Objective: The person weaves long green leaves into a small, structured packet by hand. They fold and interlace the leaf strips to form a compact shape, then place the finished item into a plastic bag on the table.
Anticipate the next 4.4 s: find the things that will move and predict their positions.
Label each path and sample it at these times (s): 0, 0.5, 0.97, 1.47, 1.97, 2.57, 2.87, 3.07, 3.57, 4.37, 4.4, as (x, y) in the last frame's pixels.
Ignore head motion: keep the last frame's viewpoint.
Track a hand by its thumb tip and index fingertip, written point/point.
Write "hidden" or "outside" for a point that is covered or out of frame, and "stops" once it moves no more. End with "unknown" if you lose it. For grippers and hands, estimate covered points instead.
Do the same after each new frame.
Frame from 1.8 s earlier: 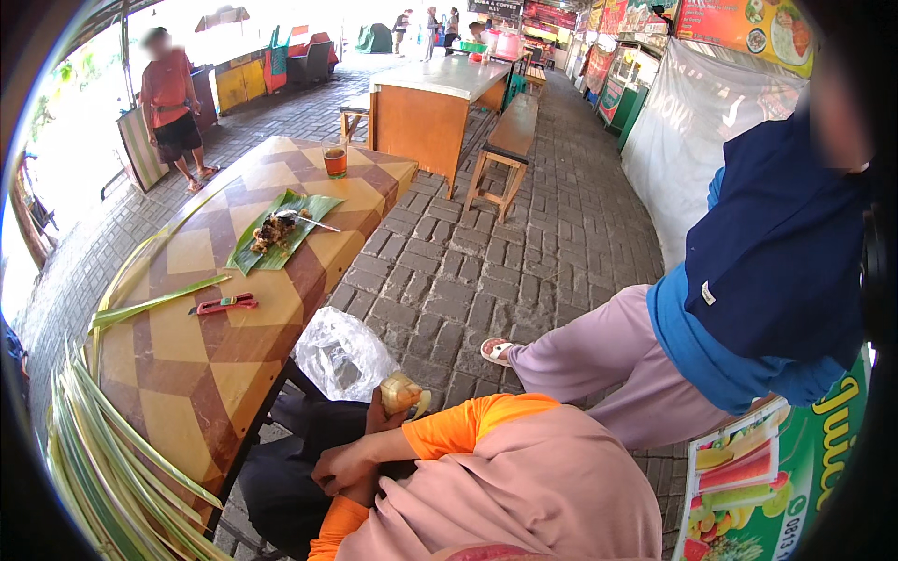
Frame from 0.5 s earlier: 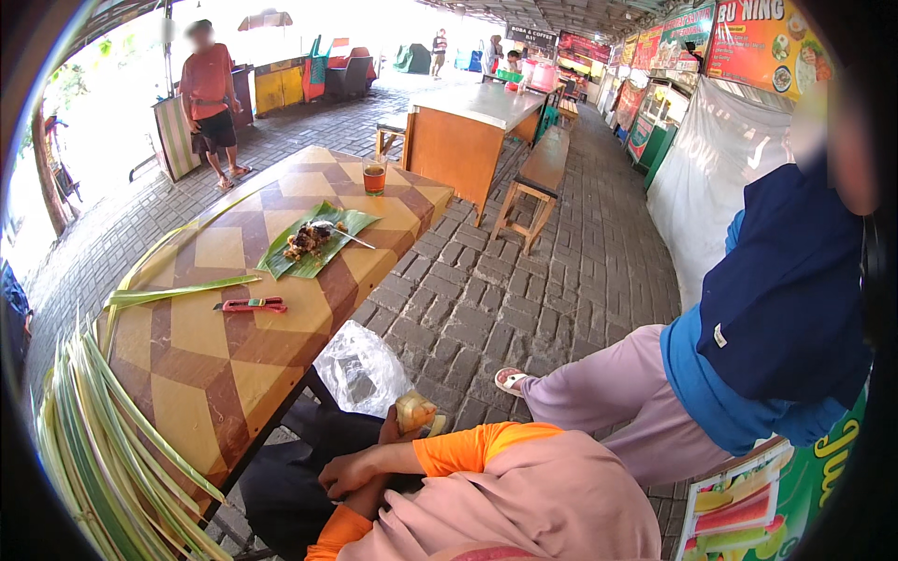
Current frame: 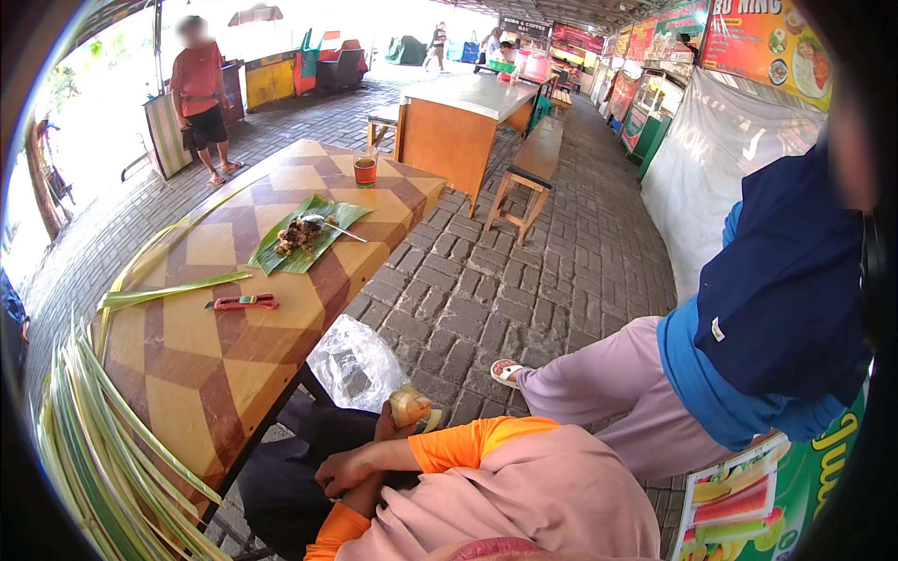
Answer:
woven pale leaf packet: (408, 407) (401, 403) (366, 374) (447, 261) (376, 336) (342, 388) stops
left hand: (411, 422)/(400, 397) (407, 419)/(395, 394) (374, 402)/(343, 360) (348, 407)/(350, 396) (340, 421)/(336, 409) (336, 429)/(334, 412) (336, 433)/(334, 414) (336, 434)/(334, 414) (336, 431)/(333, 413) (319, 458)/(303, 433) (311, 463)/(295, 437)
right hand: (331, 496)/(331, 489) (327, 496)/(321, 491) (352, 392)/(340, 349) (429, 269)/(439, 245) (360, 349)/(359, 339) (332, 423)/(329, 415) (330, 423)/(329, 414) (330, 424)/(329, 415) (331, 425)/(328, 416) (335, 432)/(324, 418) (334, 432)/(323, 419)

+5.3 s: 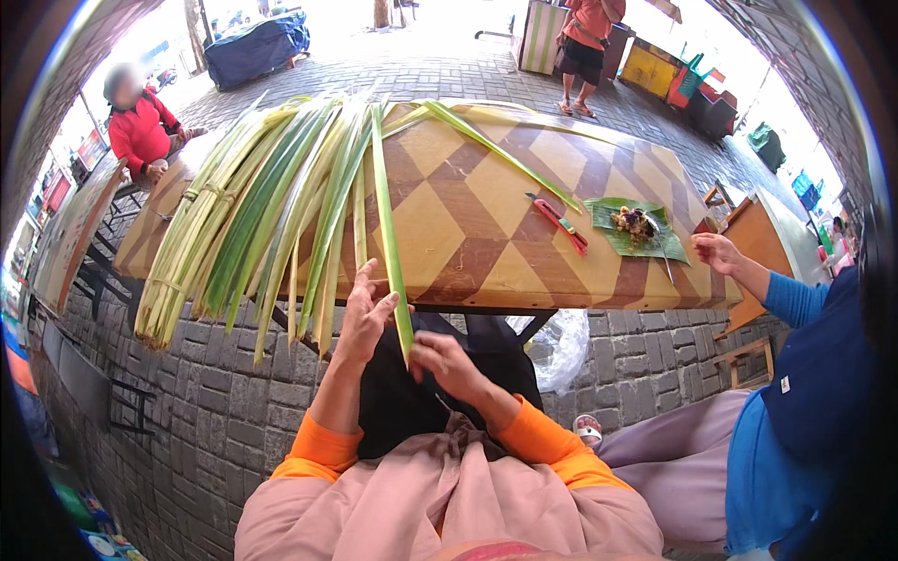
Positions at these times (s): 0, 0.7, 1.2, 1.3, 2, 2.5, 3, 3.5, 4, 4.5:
long green palm leaf strip: (390, 245) (416, 245) (454, 267) (473, 268) (449, 282) (402, 310) (572, 382) (597, 404) (553, 352) (496, 384)
thin leaf midrib: hidden hidden (195, 305) (163, 307) (149, 185) hidden hidden hidden hidden hidden
left hand: (390, 289)/(379, 264) (396, 317)/(406, 307) (227, 307)/(247, 323) (152, 302)/(170, 318) (147, 201)/(143, 196) (450, 420)/(473, 414) (441, 308)/(463, 308) (487, 353)/(491, 339) (458, 332)/(473, 331) (371, 280)/(385, 278)
right hand: (411, 347)/(410, 363) (409, 278)/(404, 277) (461, 270)/(452, 267) (479, 270)/(473, 269) (468, 306)/(461, 305) (434, 324)/(427, 340) (459, 422)/(445, 432) (482, 401)/(472, 413) (468, 389)/(458, 404) (455, 420)/(457, 436)

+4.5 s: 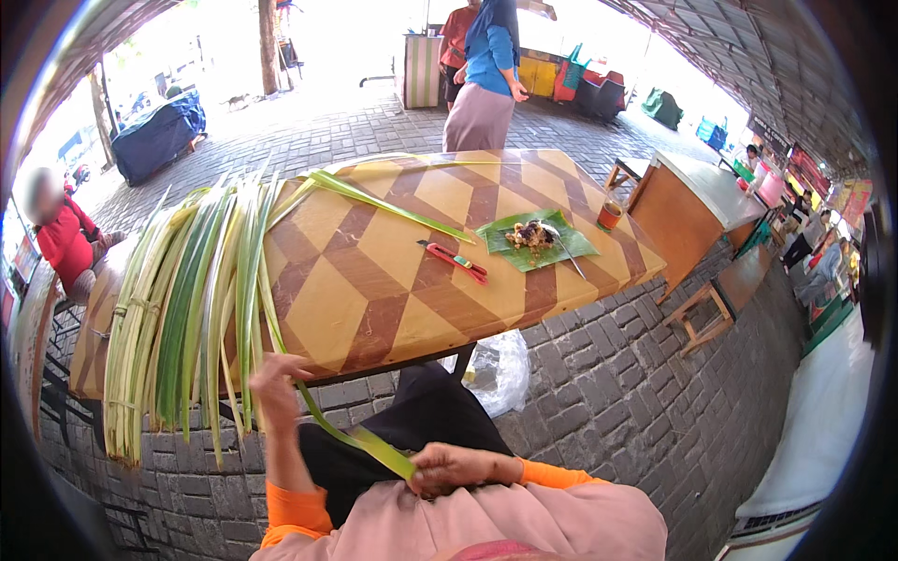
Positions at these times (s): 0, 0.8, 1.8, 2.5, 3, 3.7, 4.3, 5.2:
long green palm leaf strip: (382, 452) (395, 432) (389, 426) (380, 427) (387, 421) (360, 418) (430, 401) (414, 415)
left hand: (292, 368)/(303, 362) (379, 409)/(379, 383) (369, 397)/(370, 385) (350, 367)/(352, 366) (392, 409)/(402, 417) (364, 416)/(418, 417) (384, 396)/(408, 384) (427, 450)/(442, 407)
right hand: (407, 472)/(416, 485) (408, 447)/(413, 465) (407, 444)/(408, 462) (399, 439)/(402, 459) (397, 438)/(397, 449) (391, 451)/(393, 460) (427, 402)/(425, 391) (422, 393)/(399, 376)

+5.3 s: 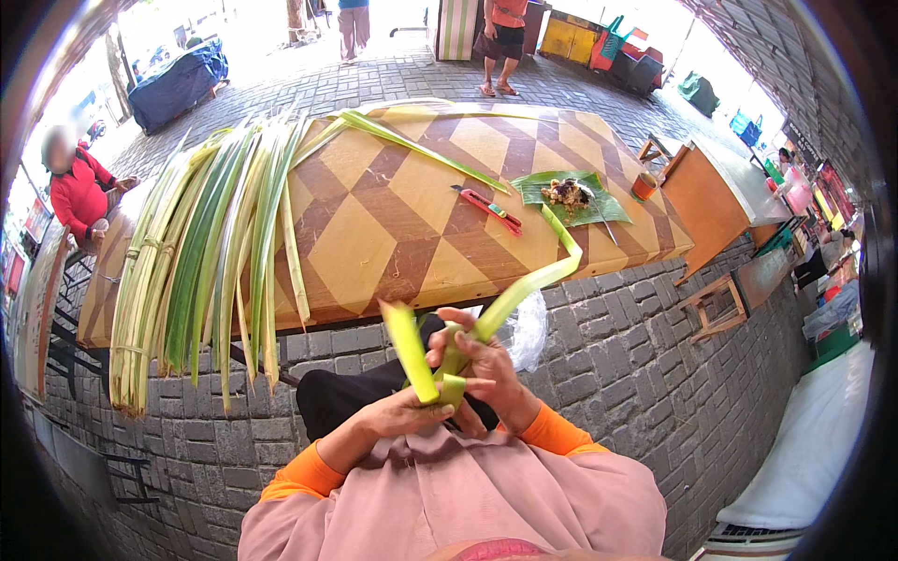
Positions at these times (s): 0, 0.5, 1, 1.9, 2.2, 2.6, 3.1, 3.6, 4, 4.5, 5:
long green palm leaf strip: (446, 381) (438, 337) (391, 360) (206, 441) (424, 381) (436, 401) (325, 376) (318, 337) (283, 313) (301, 311) (439, 348)
left hand: (452, 410)/(470, 399) (288, 313)/(307, 272) (177, 345)/(180, 294) (128, 373)/(126, 359) (428, 396)/(445, 392) (418, 434)/(407, 430) (304, 385)/(306, 375) (273, 325)/(276, 325) (241, 305)/(242, 301) (304, 291)/(304, 290) (440, 338)/(442, 343)
right hand: (461, 333)/(442, 313) (533, 330)/(521, 330) (523, 339)/(507, 339) (623, 344)/(620, 349) (437, 430)/(425, 423) (416, 416)/(404, 410) (377, 334)/(337, 302) (439, 423)/(420, 423) (425, 407)/(393, 404) (414, 349)/(397, 338) (511, 236)/(493, 229)

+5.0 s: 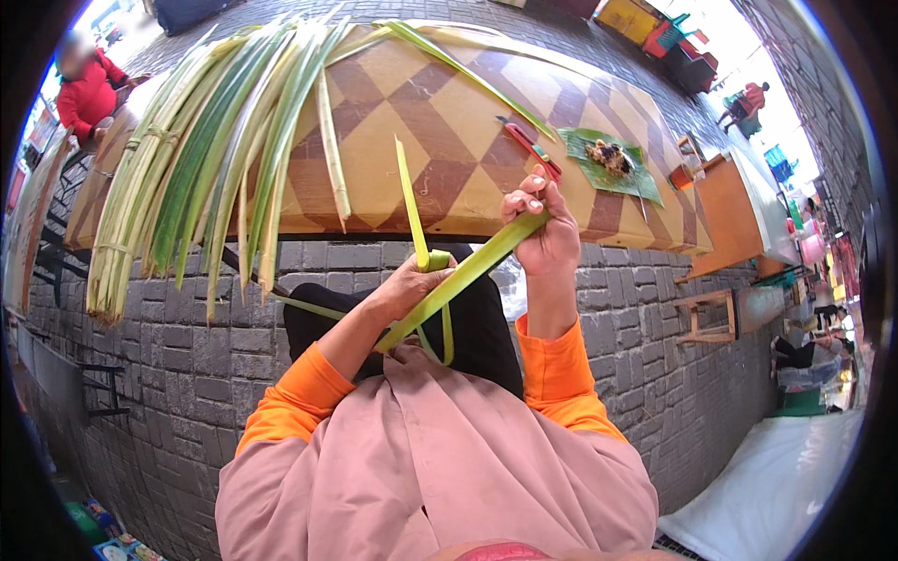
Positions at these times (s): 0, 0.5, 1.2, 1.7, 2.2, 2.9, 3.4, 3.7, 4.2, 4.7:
long green palm leaf strip: (456, 280) (464, 300) (454, 280) (374, 237) (420, 237) (374, 244) (358, 277) (364, 222) (459, 213) (510, 249)
left hand: (457, 270)/(457, 276) (455, 292)/(459, 293) (429, 297)/(434, 295) (348, 230)/(361, 211) (374, 280)/(377, 281) (320, 267)/(340, 257) (296, 233)/(303, 200) (333, 225)/(337, 201) (438, 239)/(441, 220) (491, 265)/(497, 240)
right hand: (558, 181)/(543, 169) (550, 207)/(536, 199) (550, 193)/(549, 203) (401, 275)/(391, 275) (525, 176)/(515, 147) (473, 226)/(473, 222) (426, 236)/(415, 234) (375, 213)/(368, 200) (463, 214)/(472, 212) (517, 277)/(520, 262)

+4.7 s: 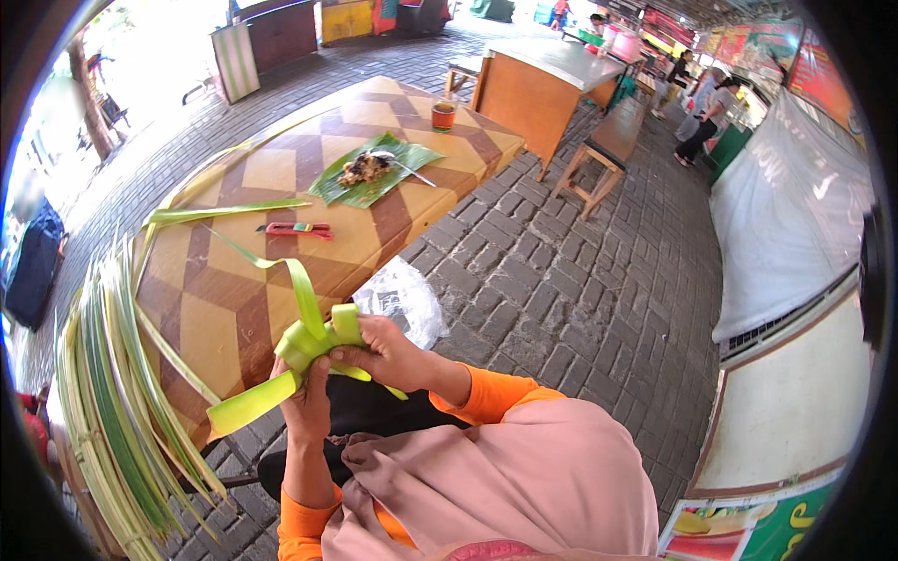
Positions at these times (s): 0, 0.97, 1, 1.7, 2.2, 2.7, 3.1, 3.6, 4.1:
long green palm leaf strip: (317, 337) (215, 379) (210, 385) (201, 400) (241, 347) (229, 370) (222, 385) (205, 392) (213, 396)
left hand: (321, 357)/(309, 336) (230, 414)/(210, 392) (226, 418)/(205, 395) (214, 419)/(204, 409) (257, 374)/(245, 364) (242, 387)/(225, 369) (233, 396)/(221, 385) (216, 408)/(206, 399) (216, 409)/(207, 394)
right hand: (334, 355)/(326, 343) (230, 394)/(216, 376) (226, 395)/(211, 377) (215, 413)/(203, 406) (254, 359)/(245, 348) (253, 380)/(243, 377) (250, 395)/(243, 388) (229, 393)/(222, 382) (237, 398)/(229, 388)

